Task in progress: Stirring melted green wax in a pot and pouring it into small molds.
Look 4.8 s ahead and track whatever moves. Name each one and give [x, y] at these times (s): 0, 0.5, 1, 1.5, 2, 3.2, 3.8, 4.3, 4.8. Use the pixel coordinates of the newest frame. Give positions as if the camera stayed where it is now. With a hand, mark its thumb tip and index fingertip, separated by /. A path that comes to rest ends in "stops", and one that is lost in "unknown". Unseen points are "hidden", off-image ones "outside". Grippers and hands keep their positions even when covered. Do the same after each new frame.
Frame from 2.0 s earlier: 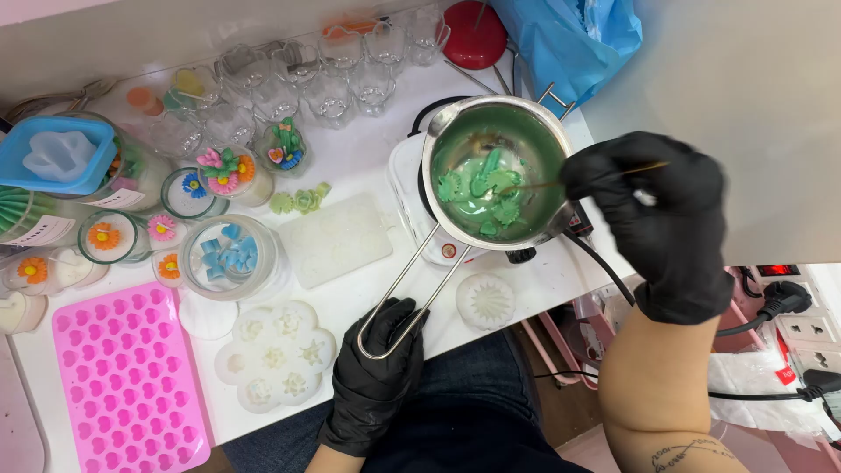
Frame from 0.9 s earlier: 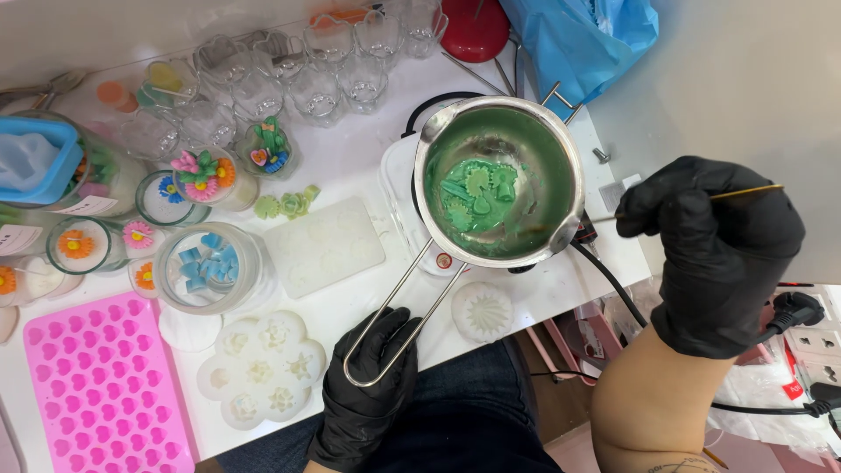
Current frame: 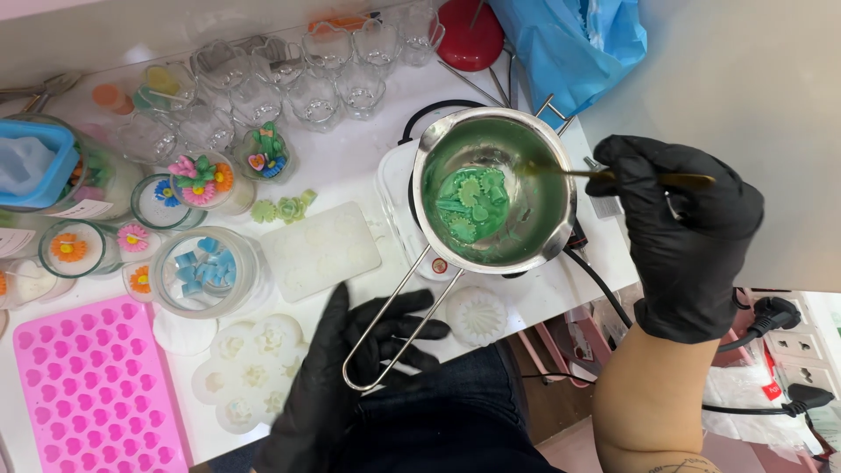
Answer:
thin gold stirring spoon: [615, 175] [603, 178] [594, 179] [577, 198] [583, 196] [587, 198] [588, 194] [583, 203] [564, 250]
left hand: [349, 284]/[428, 297] [457, 328]/[472, 305] [455, 327]/[460, 286] [455, 327]/[463, 288] [459, 326]/[464, 293] [460, 327]/[465, 289] [461, 326]/[467, 291] [460, 324]/[478, 304] [455, 322]/[471, 313]
right hand: [622, 155]/[627, 143] [622, 182]/[628, 164] [618, 171]/[610, 164] [594, 188]/[588, 178] [606, 188]/[601, 177] [595, 196]/[599, 195] [607, 193]/[606, 196] [601, 194]/[598, 195] [560, 244]/[566, 239]

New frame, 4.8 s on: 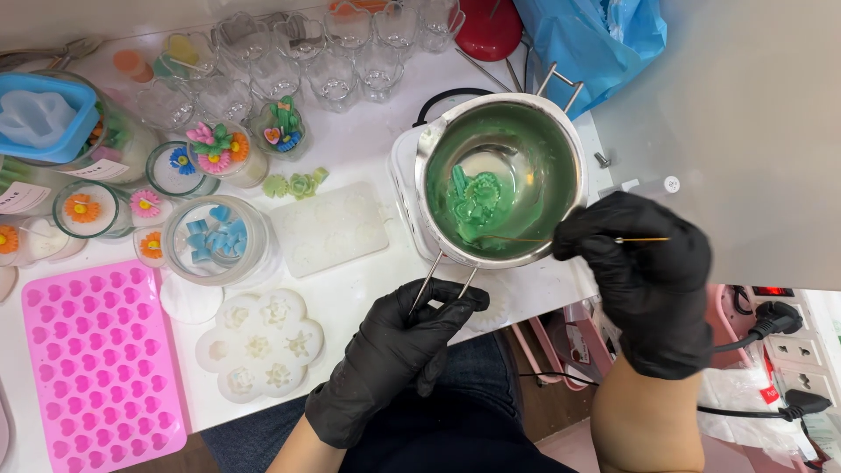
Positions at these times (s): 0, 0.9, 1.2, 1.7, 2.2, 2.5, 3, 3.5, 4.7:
thin gold stirring spoon: [578, 240] [549, 230] [547, 232] [586, 255] [567, 259] [566, 268] [582, 257] [589, 249] [626, 210]
left hand: [464, 309]/[479, 302] [462, 307]/[477, 301] [460, 309]/[474, 302] [461, 309]/[475, 301] [461, 309]/[474, 299] [462, 310]/[475, 300] [461, 308]/[475, 300] [462, 308]/[475, 301] [476, 324]/[481, 305]
right hand: [574, 234]/[580, 230] [543, 225]/[549, 214] [542, 231]/[563, 220] [570, 246]/[567, 247] [546, 248]/[554, 244] [549, 264]/[553, 255] [563, 248]/[569, 251] [582, 242]/[581, 241] [644, 192]/[639, 202]

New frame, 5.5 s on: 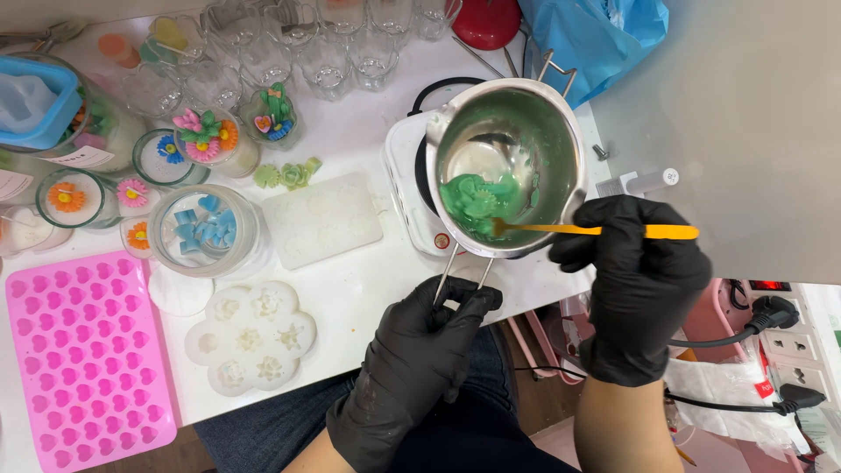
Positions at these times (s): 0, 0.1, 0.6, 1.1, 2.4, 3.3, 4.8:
thin gold stirring spoon: [594, 230] [586, 220] [554, 214] [544, 216] [560, 211] [602, 177] [556, 205]
left hand: [483, 307]/[487, 297] [482, 300]/[491, 299] [390, 258]/[441, 257] [420, 322]/[422, 309] [424, 314]/[424, 302] stops
right hand: [616, 206]/[602, 210] [602, 198]/[594, 200] [551, 216]/[573, 209] [549, 228]/[565, 209] [555, 216]/[586, 205] [643, 154]/[627, 158] [561, 213]/[582, 204]

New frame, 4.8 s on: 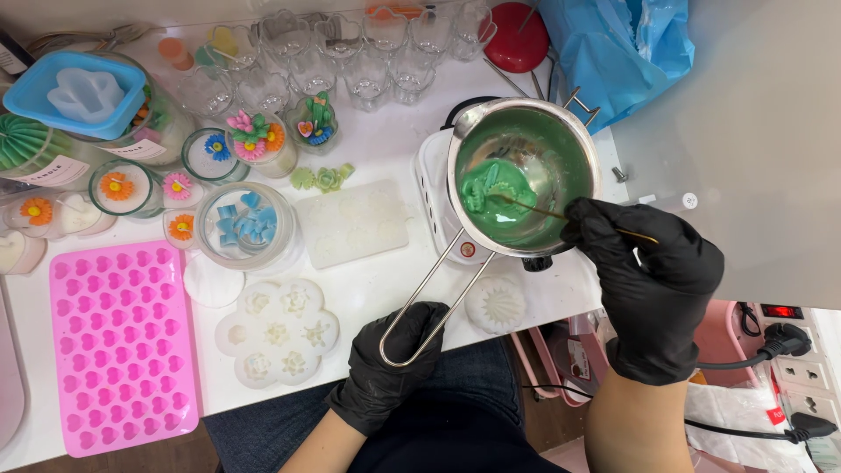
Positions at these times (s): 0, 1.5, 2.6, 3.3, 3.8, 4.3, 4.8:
thin gold stirring spoon: [573, 219] [592, 233] [624, 184] [596, 201] [599, 206] [587, 198] [558, 220]
left hand: [438, 323]/[439, 309] [437, 322]/[439, 308] [438, 322]/[438, 308] [436, 324]/[438, 308] [436, 323]/[439, 307] [427, 317]/[438, 301] [402, 299]/[427, 267]
right hand: [578, 227]/[598, 219] [589, 225]/[622, 222] [651, 170]/[650, 168] [631, 185]/[624, 190] [603, 200]/[619, 192] [600, 193]/[605, 198] [562, 219]/[580, 221]

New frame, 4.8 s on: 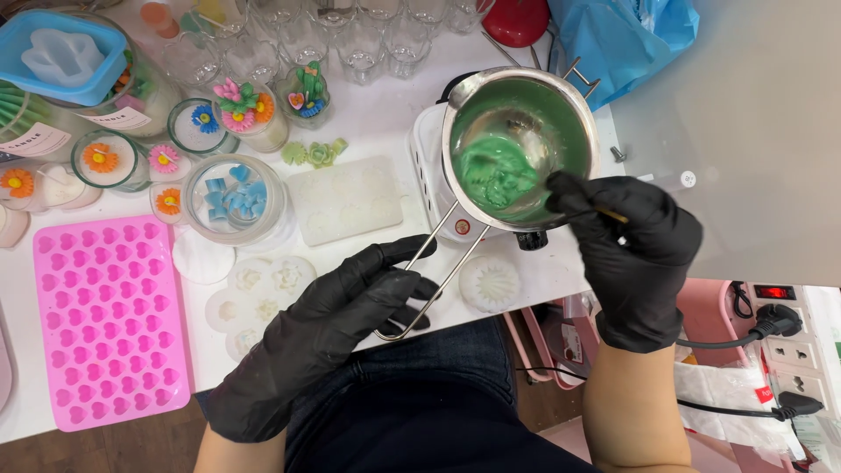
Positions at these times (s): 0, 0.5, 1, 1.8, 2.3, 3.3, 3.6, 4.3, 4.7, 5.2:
thin gold stirring spoon: [559, 200] [558, 192] [597, 185] [585, 177] [581, 188] [585, 186] [621, 159] [623, 157] [610, 143] [609, 150]
left hand: [397, 279]/[423, 248] [389, 271]/[409, 239] [343, 185]/[375, 184] [313, 172]/[363, 184] [318, 177]/[361, 182] [336, 190]/[371, 187] [338, 189]/[372, 186] [342, 191]/[374, 188] stops
right hand: [562, 198]/[582, 200] [574, 191]/[591, 198] [611, 180]/[614, 176] [597, 183]/[609, 177] [605, 189]/[612, 185] [621, 175]/[622, 163] [652, 151]/[648, 142] [653, 158]/[656, 154] [630, 151]/[652, 143] [629, 158]/[653, 157]

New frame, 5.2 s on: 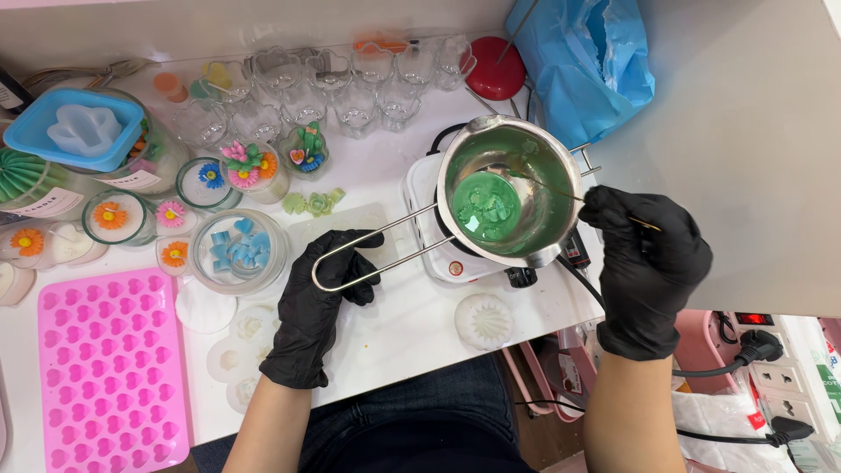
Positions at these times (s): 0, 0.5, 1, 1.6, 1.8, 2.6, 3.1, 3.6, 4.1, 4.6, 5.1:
thin gold stirring spoon: [585, 201] [611, 201] [604, 216] [606, 154] [610, 187] [609, 192] [633, 197] [612, 189] [608, 186] [596, 241] [547, 235]
left hand: [347, 245]/[373, 238] [347, 245]/[371, 239] [346, 247]/[371, 241] [345, 251]/[370, 245] [347, 253]/[371, 248] [358, 241]/[399, 247] [354, 252]/[377, 249] [361, 263]/[381, 252] [364, 276]/[379, 263] [364, 280]/[385, 271] [368, 280]/[388, 273]
right hand: [603, 207]/[623, 207] [627, 210]/[650, 212] [630, 210]/[632, 220] [625, 135]/[621, 145] [628, 168]/[625, 169] [618, 193]/[632, 182] [658, 183]/[674, 163] [627, 191]/[647, 168] [614, 184]/[624, 157] [610, 231]/[609, 206] [550, 224]/[558, 184]

